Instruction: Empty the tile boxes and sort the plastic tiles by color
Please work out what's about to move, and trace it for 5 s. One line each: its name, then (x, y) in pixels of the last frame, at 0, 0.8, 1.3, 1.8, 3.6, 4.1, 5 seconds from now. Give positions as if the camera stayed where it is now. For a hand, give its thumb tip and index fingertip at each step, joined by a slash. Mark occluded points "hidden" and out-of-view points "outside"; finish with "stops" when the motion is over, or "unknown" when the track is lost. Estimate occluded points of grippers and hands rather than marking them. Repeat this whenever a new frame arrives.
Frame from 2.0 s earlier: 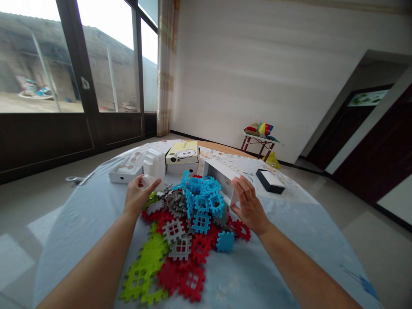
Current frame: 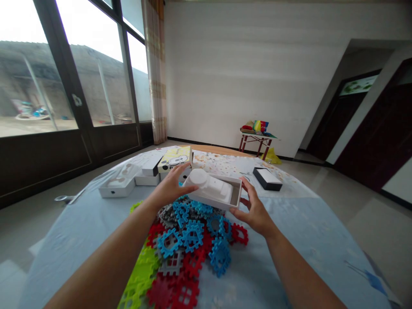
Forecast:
white cardboard box: (218, 194) (207, 202) (206, 194) (214, 175) (201, 166) stops
white molded plastic insert: (209, 185) (200, 192) (199, 184) (211, 166) (200, 162) stops
black box: (267, 180) (267, 180) (267, 180) (267, 180) (265, 177) (246, 192) (231, 195)
flat white lid: (268, 176) (268, 176) (268, 176) (268, 176) (267, 174) (248, 186) (221, 187)
left hand: (195, 188)/(191, 162) (185, 211)/(186, 173) (186, 200)/(183, 170) (169, 181)/(162, 167) (131, 192)/(132, 191) (131, 193)/(132, 191) (230, 201)/(220, 176)
right hand: (232, 209)/(243, 179) (233, 211)/(238, 181) (234, 206)/(241, 178) (229, 187)/(237, 169) (265, 184)/(283, 181) (255, 204)/(267, 187) (222, 215)/(241, 180)

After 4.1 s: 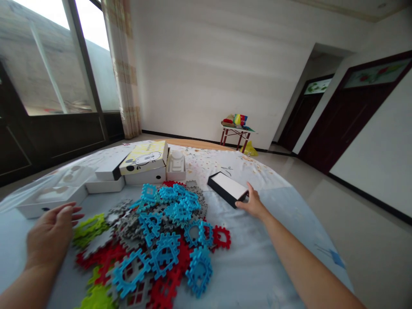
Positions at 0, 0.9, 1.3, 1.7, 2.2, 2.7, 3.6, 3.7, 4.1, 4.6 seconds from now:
black box: (228, 191) (202, 201) (207, 210) (198, 202) (194, 198) (189, 193) (202, 187) (201, 187) (201, 196) (181, 211)
flat white lid: (230, 185) (192, 192) (192, 195) (166, 183) (95, 179) (88, 188) (96, 182) (99, 181) (157, 192) (183, 178)
left hand: (74, 210)/(78, 206) (209, 210)/(197, 179) (196, 203)/(190, 178) (164, 191)/(166, 165) (68, 188)/(32, 179) (59, 197)/(26, 196) (65, 191)/(33, 188) (70, 189)/(44, 183) (125, 189)/(121, 173) unknown
right hand: (237, 202)/(247, 183) (201, 226)/(223, 183) (202, 226)/(219, 186) (203, 222)/(221, 184) (208, 219)/(215, 187) (205, 220)/(200, 197) (214, 212)/(218, 188) (213, 212)/(223, 184) (205, 221)/(221, 182) (201, 237)/(212, 189)

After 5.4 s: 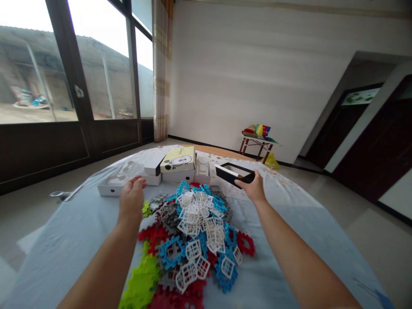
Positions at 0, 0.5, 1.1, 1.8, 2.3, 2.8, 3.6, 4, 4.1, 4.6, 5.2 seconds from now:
black box: (234, 174) (219, 174) stops
flat white lid: (233, 171) (218, 171) stops
white box with molded tray: (120, 179) (120, 179) (117, 178) (132, 167) stops
pile of colorful plastic tiles: (190, 239) (190, 239) (190, 239) (190, 239) (190, 239) (188, 241) (182, 244) (182, 244) (182, 244) (182, 244) (187, 244)
left hand: (143, 179)/(143, 176) (130, 192)/(134, 190) (133, 189)/(120, 186) (144, 178)/(132, 175) (154, 196)/(154, 192) (203, 226)/(203, 205) (130, 196)/(133, 196) (125, 203)/(129, 202) (126, 203)/(129, 203) (125, 205)/(129, 203) (146, 199)/(149, 201)
right hand: (237, 180)/(255, 169) (221, 180)/(231, 172) (257, 224)/(255, 220) (256, 223)/(252, 221) (257, 222)/(252, 221) (257, 222)/(252, 220) (258, 221)/(254, 219) (264, 225)/(259, 221) (265, 229)/(260, 226) stops

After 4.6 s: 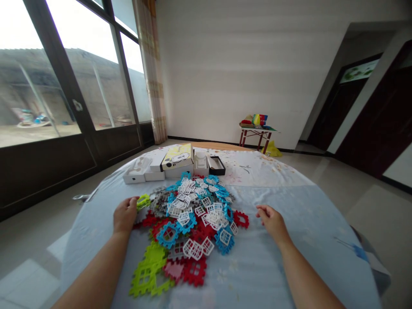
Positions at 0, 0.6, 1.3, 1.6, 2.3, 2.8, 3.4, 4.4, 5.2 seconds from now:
pile of colorful plastic tiles: (185, 223) (189, 223) (203, 223) (206, 225) (205, 220) (214, 216) (213, 218) (216, 220) (216, 222)
left hand: (135, 199)/(139, 198) (152, 193)/(155, 195) (197, 182)/(199, 183) (227, 190)/(228, 187) (180, 287)/(189, 223) (225, 259)/(224, 206) (162, 187)/(155, 184) (192, 198)/(194, 195) (213, 178)/(212, 177)

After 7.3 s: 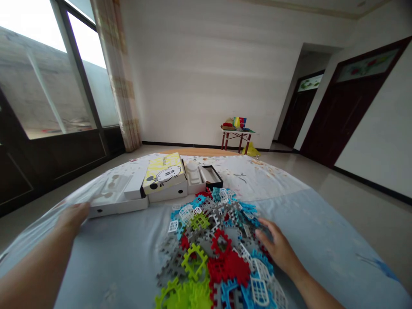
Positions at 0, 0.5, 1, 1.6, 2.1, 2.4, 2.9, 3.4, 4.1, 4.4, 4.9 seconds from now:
white box with molded tray: hidden (145, 186) (164, 184) stops
small white box with lid: hidden (165, 183) (184, 181) stops
yellow cartoon box: hidden (190, 171) (205, 168) stops
pile of colorful plastic tiles: (216, 249) (216, 249) (216, 249) (216, 249) (215, 262) (213, 258) (218, 274) (216, 270) (213, 262) (212, 257) (212, 257)
right hand: (259, 231)/(258, 221) (259, 231)/(259, 219) (259, 230)/(260, 218) (263, 239)/(261, 222) outside/(235, 283) (227, 289)/(221, 232) outside/(241, 254) outside outside outside outside

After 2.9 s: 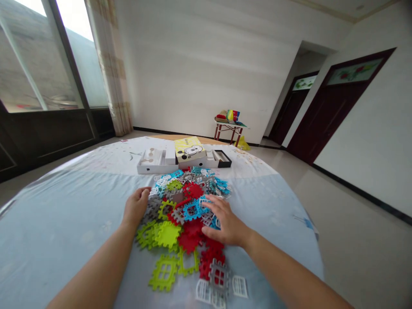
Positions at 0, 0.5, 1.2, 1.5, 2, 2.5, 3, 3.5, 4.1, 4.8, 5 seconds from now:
right hand: (205, 232)/(203, 205) (200, 281)/(192, 240) (212, 246)/(218, 240) outside/(220, 269) (221, 308)/(215, 286) (210, 256)/(211, 248) (217, 178)/(218, 177) (196, 184)/(198, 180) unknown

